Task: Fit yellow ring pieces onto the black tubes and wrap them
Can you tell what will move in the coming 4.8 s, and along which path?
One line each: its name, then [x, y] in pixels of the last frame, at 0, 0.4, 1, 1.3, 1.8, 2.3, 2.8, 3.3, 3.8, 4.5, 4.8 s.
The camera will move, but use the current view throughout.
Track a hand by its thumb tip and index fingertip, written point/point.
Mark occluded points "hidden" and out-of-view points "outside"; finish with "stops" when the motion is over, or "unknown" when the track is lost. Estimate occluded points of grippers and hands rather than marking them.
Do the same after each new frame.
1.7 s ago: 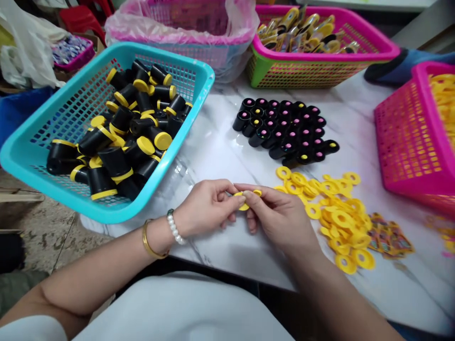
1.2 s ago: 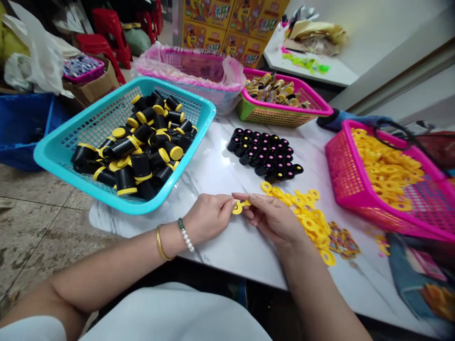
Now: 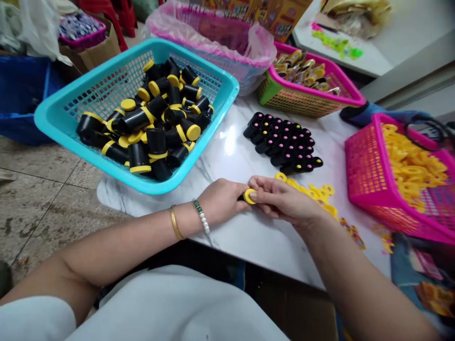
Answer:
black tube: [243, 197] [243, 194] [206, 173] [178, 148] stops
yellow ring cap: [250, 196] [249, 190] [214, 163] [190, 142] [194, 142] stops
black tube: [295, 168] [295, 168] [309, 164] [292, 164] [226, 200] [227, 210] [228, 210] [228, 212] [231, 215] [228, 213] [229, 211]
yellow ring cap: hidden hidden hidden hidden hidden [274, 223] [254, 227] [234, 218] [235, 215] stops
left hand: [248, 206]/[252, 201] [248, 207]/[245, 203] [219, 179]/[212, 169] [194, 162]/[182, 118] [223, 211]/[235, 195] [227, 215]/[232, 205] [228, 219]/[231, 209] [229, 218]/[231, 212] [234, 222]/[227, 216] [238, 224]/[227, 220] [232, 223]/[227, 218]
right hand: [246, 195]/[255, 192] [238, 195]/[251, 196] [297, 169]/[306, 168] [290, 164]/[298, 165] [235, 213]/[236, 210] [265, 239]/[273, 226] [255, 229]/[259, 232] [235, 211]/[242, 210] [231, 203]/[238, 207] [232, 204]/[236, 204] [232, 212]/[231, 207]

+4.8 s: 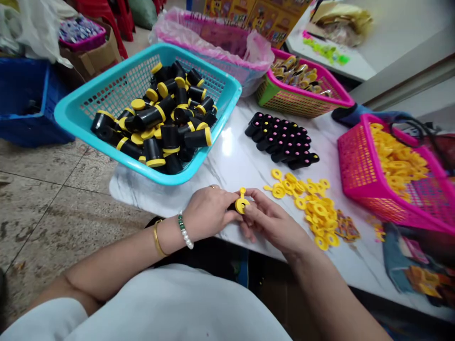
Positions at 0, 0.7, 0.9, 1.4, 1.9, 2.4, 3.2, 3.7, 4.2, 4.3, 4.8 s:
black tube: hidden hidden hidden hidden hidden hidden hidden [263, 174] [256, 184] stops
yellow ring cap: hidden hidden hidden hidden hidden [283, 188] [317, 161] [302, 181] [268, 183] stops
left hand: [241, 215]/[235, 211] [246, 206]/[243, 211] [249, 217]/[245, 207] [245, 220]/[247, 216] [245, 219]/[243, 217] [243, 205]/[236, 188] [270, 149]/[259, 139] [261, 176]/[257, 170] [261, 190]/[258, 187] [263, 190]/[258, 189] [263, 192]/[261, 193]
right hand: [243, 202]/[239, 199] [245, 201]/[243, 201] [246, 202]/[240, 198] [242, 209]/[248, 202] [241, 206]/[247, 203] [278, 197]/[272, 192] [313, 157]/[311, 163] [304, 174]/[303, 172] [274, 177]/[273, 178] [271, 176]/[272, 180] [265, 178]/[271, 181]

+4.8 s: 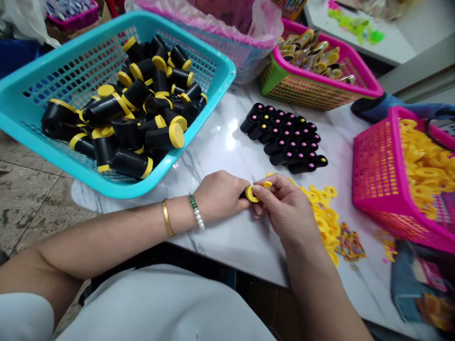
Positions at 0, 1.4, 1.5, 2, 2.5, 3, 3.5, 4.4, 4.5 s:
black tube: [245, 194] [248, 191] [247, 196] [239, 205] [114, 117] hidden hidden hidden hidden
yellow ring cap: [252, 193] [254, 189] [249, 194] [250, 198] [123, 103] hidden hidden hidden hidden
black tube: hidden hidden hidden hidden hidden hidden [256, 163] [219, 216] [216, 215]
yellow ring cap: hidden hidden hidden hidden hidden hidden hidden [261, 215] [265, 225]
black tube: hidden hidden hidden hidden hidden hidden [264, 172] [245, 192] [245, 192]
black tube: hidden hidden hidden hidden hidden hidden [272, 164] [244, 176] [244, 176]
black tube: hidden hidden hidden hidden hidden hidden [262, 160] [230, 170] [230, 170]
left hand: [249, 200]/[248, 201] [264, 195]/[259, 204] [275, 198]/[258, 205] [250, 206]/[250, 192] [130, 100]/[117, 84] [275, 184]/[274, 162] [255, 179]/[258, 160] [213, 222]/[224, 215] [212, 221]/[222, 214]
right hand: [251, 185]/[260, 188] [252, 186]/[252, 191] [254, 186]/[251, 191] [333, 172]/[341, 168] [341, 129]/[332, 130] [307, 141]/[299, 142] [276, 149]/[273, 152] [257, 213]/[255, 213] [271, 217]/[268, 215]

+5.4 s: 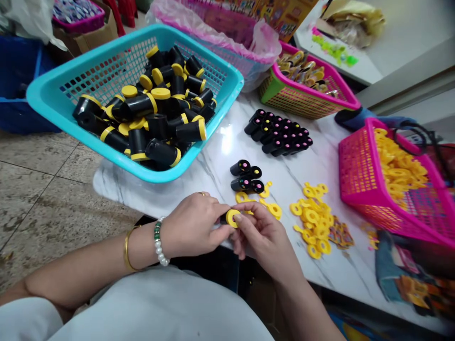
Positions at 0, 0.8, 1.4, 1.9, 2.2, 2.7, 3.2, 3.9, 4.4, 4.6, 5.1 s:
black tube: [240, 184] [240, 184] [240, 184] [240, 184] [240, 184] [239, 181] [229, 186] [223, 209] [226, 211] stops
yellow ring cap: hidden hidden hidden hidden hidden [280, 211] [270, 216] [247, 217] [227, 213] stops
left hand: [234, 227]/[230, 224] [235, 228]/[237, 211] [238, 231]/[233, 217] [237, 231]/[231, 215] [235, 229]/[225, 211] [256, 205]/[246, 186] [243, 196]/[237, 183] [224, 220]/[223, 206] [226, 216]/[219, 210] stops
right hand: [234, 214]/[233, 213] [232, 218]/[237, 217] [248, 220]/[243, 216] [228, 215]/[240, 219] [244, 223]/[241, 224] [288, 214]/[284, 212] [266, 219]/[266, 206] [246, 220]/[246, 197] [223, 207]/[225, 192] [226, 201]/[224, 203] [227, 201]/[227, 203]

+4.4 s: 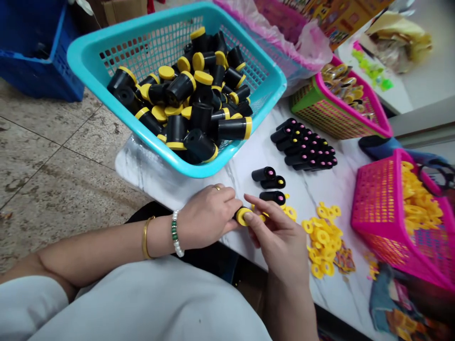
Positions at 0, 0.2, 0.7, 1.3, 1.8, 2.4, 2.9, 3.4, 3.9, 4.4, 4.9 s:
black tube: [237, 213] [237, 213] [235, 214] [239, 214] [236, 219] [231, 216] [177, 101] hidden hidden hidden hidden
yellow ring cap: [245, 217] [244, 213] [244, 216] [247, 215] [245, 220] [247, 215] [233, 76] hidden hidden hidden hidden
black tube: [272, 198] [272, 198] [272, 198] [272, 198] [272, 198] [272, 198] [272, 198] [276, 195] [249, 200] [231, 210] [233, 215]
yellow ring cap: hidden hidden hidden hidden hidden hidden hidden [313, 218] [296, 228] [243, 213] [241, 212]
left hand: [243, 220]/[235, 213] [242, 220]/[237, 210] [241, 220]/[236, 213] [249, 210]/[239, 216] [249, 231]/[248, 213] [247, 219]/[244, 220] [238, 117]/[260, 11] [280, 215]/[267, 192] [261, 212]/[254, 197] [240, 218]/[234, 209] [250, 225]/[241, 213]
right hand: [244, 211]/[245, 196] [248, 206]/[241, 206] [250, 206]/[246, 207] [250, 203]/[251, 210] [270, 225]/[259, 218] [252, 209]/[254, 211] [299, 214]/[300, 205] [311, 215]/[307, 215] [296, 222]/[299, 226] [250, 208]/[246, 203] [244, 206]/[243, 206]

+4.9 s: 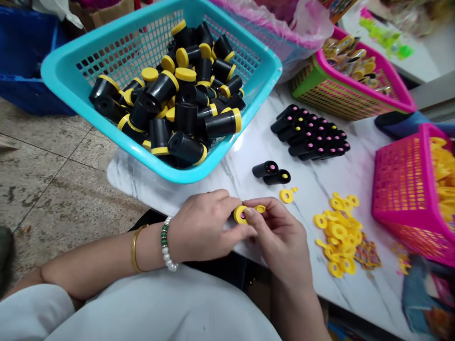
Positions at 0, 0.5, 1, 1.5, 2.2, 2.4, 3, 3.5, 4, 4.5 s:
black tube: [234, 217] [236, 209] [236, 214] [230, 207] [239, 215] [237, 213] [193, 177] [134, 128] stops
yellow ring cap: [242, 214] [245, 212] [245, 216] [242, 214] [247, 215] [246, 213] [189, 168] [123, 117] stops
black tube: [278, 177] [278, 177] [278, 177] [278, 177] [278, 177] [278, 177] [279, 195] [235, 210] [235, 218] [233, 219]
yellow ring cap: hidden hidden hidden hidden hidden hidden [264, 221] [260, 215] [259, 232] [241, 222]
left hand: [253, 228]/[243, 214] [254, 213]/[251, 223] [258, 213]/[246, 222] [249, 220]/[244, 216] [241, 222]/[235, 214] [242, 225]/[236, 213] unknown
right hand: [244, 207]/[244, 207] [252, 207]/[244, 208] [245, 211]/[245, 210] [243, 216]/[245, 212] [243, 204]/[248, 200] [248, 211]/[247, 212] [271, 199]/[280, 181] [260, 219]/[258, 209] [258, 230]/[265, 232] [246, 214]/[255, 221]

